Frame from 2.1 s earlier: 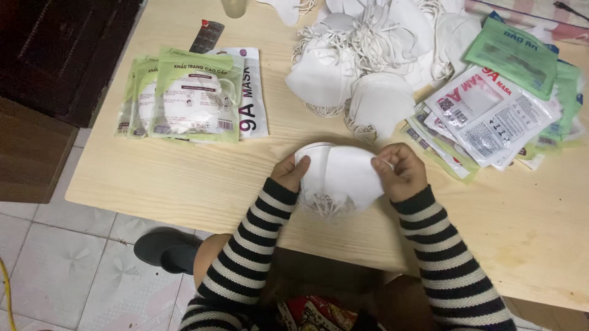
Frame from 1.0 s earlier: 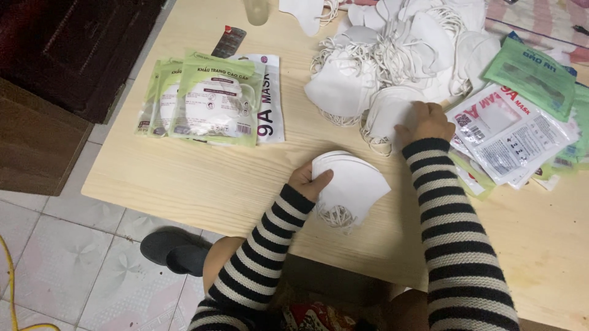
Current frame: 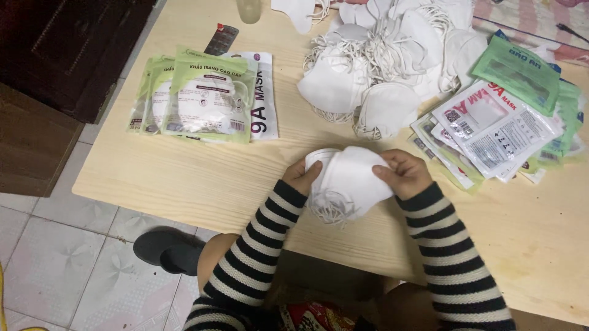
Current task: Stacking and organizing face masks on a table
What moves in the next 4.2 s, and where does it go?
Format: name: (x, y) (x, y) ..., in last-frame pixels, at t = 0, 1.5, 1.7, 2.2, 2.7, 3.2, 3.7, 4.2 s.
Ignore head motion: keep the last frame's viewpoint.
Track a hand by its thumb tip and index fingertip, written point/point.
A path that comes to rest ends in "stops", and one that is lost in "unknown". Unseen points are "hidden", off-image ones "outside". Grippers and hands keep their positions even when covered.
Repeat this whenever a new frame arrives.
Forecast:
stack of white face masks: (329, 182) (343, 179) stops
white face mask: (356, 178) (345, 178) (343, 178) (342, 178) (342, 179) (341, 180) hidden hidden
white face mask: (389, 108) (389, 108) (389, 108) (384, 109) (383, 122) (383, 145) (344, 177) (344, 177)
left hand: (320, 157)/(324, 156) (326, 161)/(321, 146) (324, 162)/(318, 143) (320, 170)/(330, 167) (321, 170)/(331, 165) (331, 163)/(332, 166) (327, 164)/(332, 158) (321, 160)/(326, 154)
right hand: (372, 167)/(375, 157) (388, 112)/(408, 83) (385, 111)/(412, 84) (408, 104)/(414, 101) (407, 112)/(413, 107) (409, 122)/(410, 121) (371, 146)/(377, 138) (370, 139)/(392, 114)

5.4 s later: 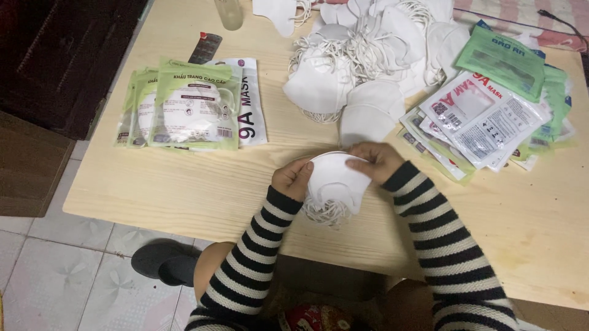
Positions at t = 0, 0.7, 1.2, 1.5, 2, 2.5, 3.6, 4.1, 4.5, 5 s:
white face mask: (338, 178) (335, 178) (326, 180) hidden hidden hidden hidden hidden hidden hidden
white face mask: (366, 125) (361, 127) (362, 148) (336, 177) (337, 177) (338, 177) hidden hidden hidden hidden
white face mask: hidden hidden hidden (364, 125) (364, 125) (363, 125) (340, 178) (342, 179) (337, 181) hidden
white face mask: hidden hidden hidden hidden hidden hidden (373, 101) (367, 112) (366, 139) (340, 176)
left hand: (308, 161)/(314, 155) (307, 159)/(313, 156) (305, 163)/(305, 149) (308, 160)/(313, 155) (311, 165)/(315, 165) (314, 166)/(314, 163) (315, 170)/(319, 160) (315, 175)/(322, 172) (318, 174)/(322, 170) (314, 159)/(315, 157)
right hand: (347, 161)/(347, 157) (364, 136)/(377, 122) (368, 145)/(373, 126) (343, 173)/(344, 157) (359, 138)/(368, 121) (368, 131)/(386, 108) (372, 121)/(374, 111) (385, 105)/(389, 100) (389, 131)/(392, 116) (354, 164)/(354, 156)

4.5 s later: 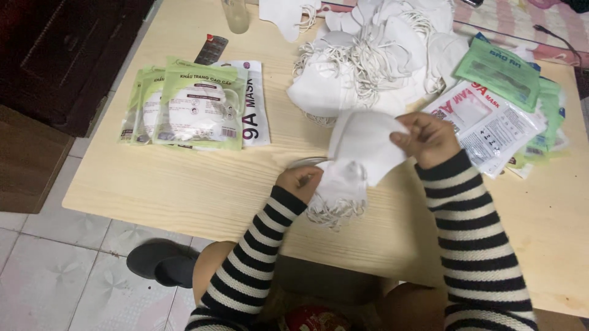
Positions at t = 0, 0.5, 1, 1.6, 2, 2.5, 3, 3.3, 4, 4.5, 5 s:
stack of white face masks: (337, 192) (335, 191) (332, 194) (328, 189) (334, 184) (370, 123) (371, 116) stops
white face mask: (368, 143) (341, 179) (345, 178) (278, 140) (277, 141) (316, 164) (324, 170) (314, 167) hidden hidden hidden
white face mask: hidden hidden hidden hidden hidden hidden (382, 131) (345, 164) (335, 174) (335, 175) (328, 169)
white face mask: hidden hidden hidden hidden hidden hidden hidden (384, 123) (384, 123) (379, 131) (380, 142)
left hand: (319, 176)/(323, 173) (316, 162)/(317, 160) (310, 159)/(314, 158) (247, 139)/(253, 136) (245, 141)/(252, 140) (289, 149)/(296, 147) (308, 156)/(313, 151) (304, 150)/(311, 144) (316, 158)/(322, 154) (317, 158)/(322, 154) (309, 155)/(313, 151)
right hand: (390, 136)/(394, 122) (355, 168)/(354, 160) (362, 160)/(359, 156) (328, 189)/(335, 150) (329, 185)/(341, 147) (370, 136)/(392, 103) (382, 130)/(386, 124) (348, 151)/(351, 146) (373, 131)/(374, 124) (379, 139)/(397, 116) (405, 125)/(413, 123)

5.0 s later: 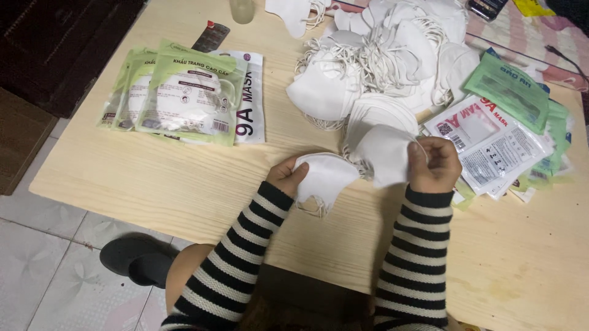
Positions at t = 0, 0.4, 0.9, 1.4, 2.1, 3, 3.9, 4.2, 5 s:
white face mask: (386, 155) (339, 182) (326, 182) (330, 181) hidden hidden hidden hidden hidden
white face mask: hidden hidden (378, 147) (373, 152) (350, 189) (334, 187) (319, 179) hidden hidden
white face mask: hidden hidden hidden hidden (383, 137) (383, 137) (368, 168) (332, 177) (332, 180)
left hand: (308, 163)/(312, 158) (306, 158)/(312, 151) (311, 159)/(314, 148) (310, 164)/(314, 156) (311, 165)/(315, 157) (316, 168)/(319, 168) (308, 162)/(311, 159) stops
right hand: (414, 140)/(423, 139) (354, 160)/(358, 155) (340, 162)/(344, 159) (371, 157)/(391, 138) (354, 165)/(357, 160) (378, 153)/(407, 129) (380, 150)/(386, 146) (348, 159)/(355, 157) (380, 152)/(409, 133)

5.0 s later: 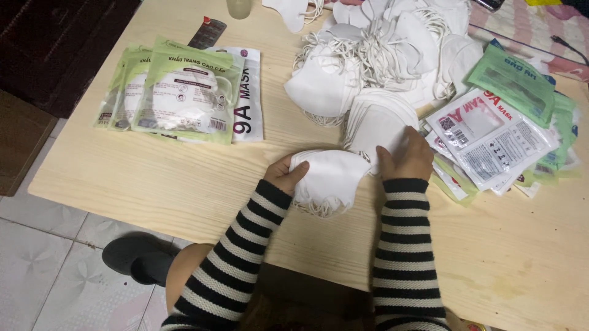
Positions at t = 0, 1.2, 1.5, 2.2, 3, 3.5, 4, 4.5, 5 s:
white face mask: (381, 132) (330, 178) (331, 179) (329, 178) (332, 181) hidden hidden hidden hidden
white face mask: hidden (383, 129) (383, 129) (383, 129) (375, 136) (359, 164) (334, 182) (334, 182) (331, 178)
right hand: (381, 148)/(410, 127) (345, 163)/(350, 159) (369, 141)/(375, 139) (372, 150)/(412, 119) (397, 137)/(398, 131) (384, 144)/(383, 140) (372, 140)/(380, 133) (381, 148)/(405, 128) (400, 139)/(407, 136)

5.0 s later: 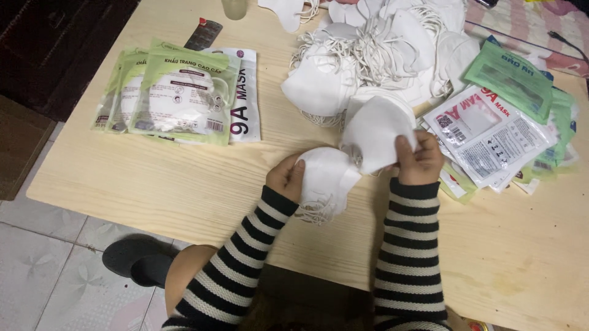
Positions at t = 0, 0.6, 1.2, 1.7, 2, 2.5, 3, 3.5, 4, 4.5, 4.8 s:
white face mask: (378, 133) (331, 174) (330, 179) (331, 180) (330, 180) hidden hidden hidden hidden hidden hidden
white face mask: hidden (378, 127) (378, 127) (378, 127) (367, 135) (336, 173) (327, 175) (332, 179) (329, 178) hidden hidden
white face mask: hidden hidden hidden hidden hidden (377, 125) (377, 125) (377, 125) (377, 134) (326, 168) (326, 172)
left hand: (299, 159)/(308, 151) (300, 159)/(308, 156) (306, 162)/(313, 158) (306, 163)/(313, 162) (306, 164)/(313, 162) (302, 158)/(309, 156) (307, 160)/(313, 161) (309, 163)/(316, 165) (304, 163)/(311, 166) (296, 153)/(304, 151) (303, 159)/(309, 157)
right hand: (397, 137)/(404, 134) (347, 162)/(352, 159) (367, 148)/(393, 124) (372, 145)/(402, 121) (388, 137)/(393, 136) (360, 153)/(365, 147) (345, 154)/(349, 153) (367, 146)/(400, 121) (396, 136)/(405, 136) (342, 160)/(351, 160) (361, 144)/(363, 143)

